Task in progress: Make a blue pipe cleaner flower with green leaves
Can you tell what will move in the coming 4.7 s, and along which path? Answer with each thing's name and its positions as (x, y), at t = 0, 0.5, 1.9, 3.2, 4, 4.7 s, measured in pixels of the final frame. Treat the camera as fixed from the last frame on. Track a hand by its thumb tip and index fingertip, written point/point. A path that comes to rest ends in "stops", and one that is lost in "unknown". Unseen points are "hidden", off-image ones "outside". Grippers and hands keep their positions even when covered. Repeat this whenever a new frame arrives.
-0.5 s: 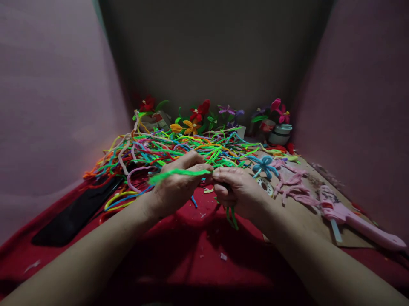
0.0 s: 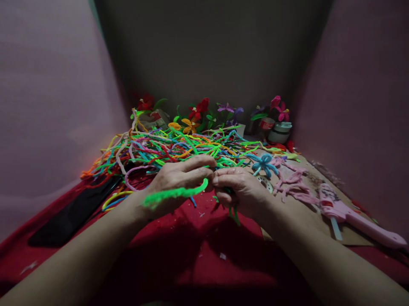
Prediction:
green pipe cleaner leaf: (207, 181) (204, 180) (219, 154) (208, 164) (200, 171) (195, 180)
left hand: (200, 177)/(211, 181) (206, 185)/(197, 195) (199, 172)/(198, 177) (213, 170)/(203, 179) (203, 168)/(190, 180) (195, 174)/(183, 182)
right hand: (213, 184)/(214, 187) (213, 199)/(211, 205) (225, 161)/(223, 173) (211, 177)/(214, 190) (204, 178)/(201, 193) (206, 191)/(207, 202)

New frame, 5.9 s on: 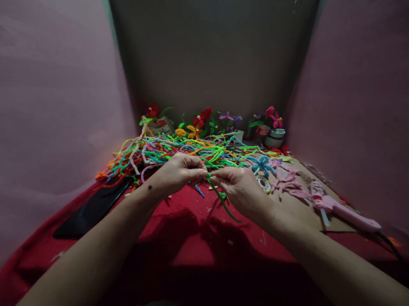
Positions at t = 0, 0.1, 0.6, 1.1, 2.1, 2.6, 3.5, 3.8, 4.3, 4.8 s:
green pipe cleaner leaf: (210, 177) (210, 178) (211, 177) (209, 173) (209, 179) (208, 172) (205, 169) (205, 169) (207, 165) (206, 172)
left hand: (209, 175)/(206, 180) (210, 176)/(206, 181) (213, 171)/(210, 177) (208, 165)/(207, 169) (210, 165)/(202, 175) (213, 170)/(204, 177) (210, 166)/(203, 176) (210, 166)/(201, 175) (219, 174)/(209, 185) (207, 161)/(194, 169)
right hand: (212, 179)/(209, 187) (211, 180)/(212, 192) (209, 180)/(210, 194) (204, 176)/(202, 184) (207, 185)/(204, 187) (207, 185)/(207, 187) (209, 181)/(207, 187) (211, 182)/(209, 187) (213, 181)/(214, 189) (210, 184)/(212, 191)

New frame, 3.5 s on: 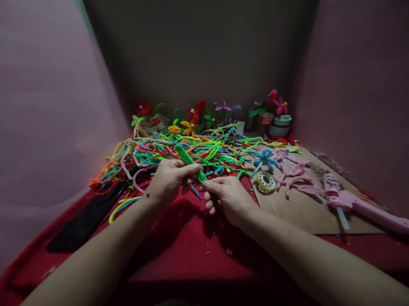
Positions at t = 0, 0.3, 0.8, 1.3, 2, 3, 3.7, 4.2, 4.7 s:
green pipe cleaner leaf: (197, 170) (196, 170) (199, 165) (198, 174) (206, 182) (208, 187) (207, 175) (207, 179) (208, 174)
left hand: (202, 166)/(194, 179) (202, 166)/(192, 177) (212, 175)/(202, 189) (197, 161)/(183, 172) (207, 180)/(211, 181) (205, 191)/(202, 200) (205, 179)/(205, 185) (206, 189)/(206, 197) (205, 175)/(205, 178)
right hand: (203, 183)/(201, 191) (204, 184)/(202, 191) (207, 183)/(208, 192) (203, 187)/(205, 196) (207, 190)/(209, 196) (206, 194)/(215, 202) (210, 175)/(215, 186) (211, 181)/(211, 190) (209, 179)/(213, 181)

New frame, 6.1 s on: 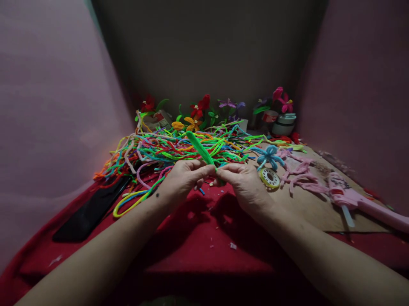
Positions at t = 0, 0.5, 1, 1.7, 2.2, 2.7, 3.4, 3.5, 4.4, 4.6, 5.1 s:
green pipe cleaner leaf: (206, 156) (202, 162) (204, 175) (239, 151) (241, 149) (235, 157) (232, 182) stops
green pipe cleaner: hidden hidden hidden hidden hidden hidden hidden hidden hidden (213, 144) (218, 123)
green pipe cleaner: hidden hidden hidden hidden hidden hidden hidden hidden hidden (217, 142) (222, 117)
left hand: (214, 167)/(211, 180) (216, 171)/(212, 174) (196, 152)/(194, 159) (193, 153)/(192, 164) (185, 148)/(188, 147) (199, 166)/(194, 169) (205, 172)/(210, 170) (205, 175)/(210, 171) (207, 177)/(210, 171) (204, 171)/(208, 171) (208, 172)/(207, 164)
right hand: (218, 173)/(213, 180) (211, 182)/(214, 190) (212, 191)/(214, 199) (248, 159)/(245, 167) (250, 159)/(244, 167) (235, 166)/(229, 164) (233, 150)/(226, 152) (231, 151)/(225, 152) (224, 155)/(216, 156) (217, 147)/(210, 150) (220, 128)/(220, 133)

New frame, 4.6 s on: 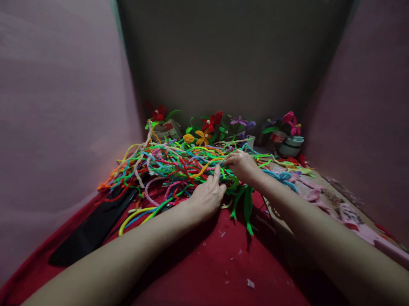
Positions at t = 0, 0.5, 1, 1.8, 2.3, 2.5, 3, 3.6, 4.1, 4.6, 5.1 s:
green pipe cleaner: (225, 162) (234, 144) (246, 129) (224, 177) (220, 189) (216, 189) (210, 197) (206, 188) (214, 198) (217, 198) (214, 193)
green pipe cleaner: (229, 160) (238, 138) (249, 116) (229, 182) (236, 184) (227, 191) (220, 197) (212, 185) (220, 197) (223, 196) (218, 191)
left hand: (217, 191)/(218, 190) (218, 190)/(217, 181) (220, 190)/(221, 177) (228, 180)/(224, 181) (225, 179)/(223, 179) (221, 174)/(220, 176) (226, 184)/(224, 188) (231, 195)/(231, 195) (230, 205)/(224, 214) (234, 207)/(223, 215) (231, 207)/(227, 212)
right hand: (229, 166)/(221, 167) (237, 149)/(235, 153) (260, 126)/(255, 122) (228, 187)/(229, 181) (238, 190)/(240, 190) (240, 187)/(234, 184) (245, 196)/(227, 188) (241, 202)/(225, 199) (235, 214)/(224, 217) (237, 217)/(223, 220) (238, 216)/(224, 217)

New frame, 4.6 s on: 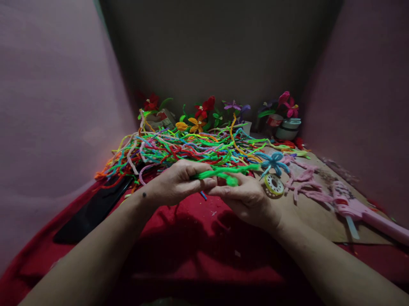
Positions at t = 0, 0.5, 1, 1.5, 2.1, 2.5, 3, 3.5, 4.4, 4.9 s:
green pipe cleaner: (200, 176) (198, 172) (198, 169) (205, 175) (204, 176) (205, 176) (202, 175) (204, 174) (216, 177) (218, 178)
green pipe cleaner: (206, 174) (202, 170) (203, 167) (208, 172) (209, 173) (209, 173) (207, 171) (209, 170) (226, 171) (229, 171)
left hand: (216, 183)/(206, 192) (214, 184)/(212, 189) (217, 174)/(197, 185) (223, 180)/(219, 183) (225, 179)/(220, 181) (224, 180)/(220, 182) (220, 181)/(219, 183) (221, 176)/(210, 185) (221, 184)/(215, 194) (221, 181)/(220, 188)
right hand: (222, 194)/(207, 197) (223, 193)/(207, 194) (222, 192)/(206, 189) (221, 176)/(220, 179) (222, 177)/(233, 178) (219, 178)/(228, 181) (216, 186)/(231, 181) (211, 196)/(224, 189) (234, 162)/(237, 167) (225, 171)/(230, 186)

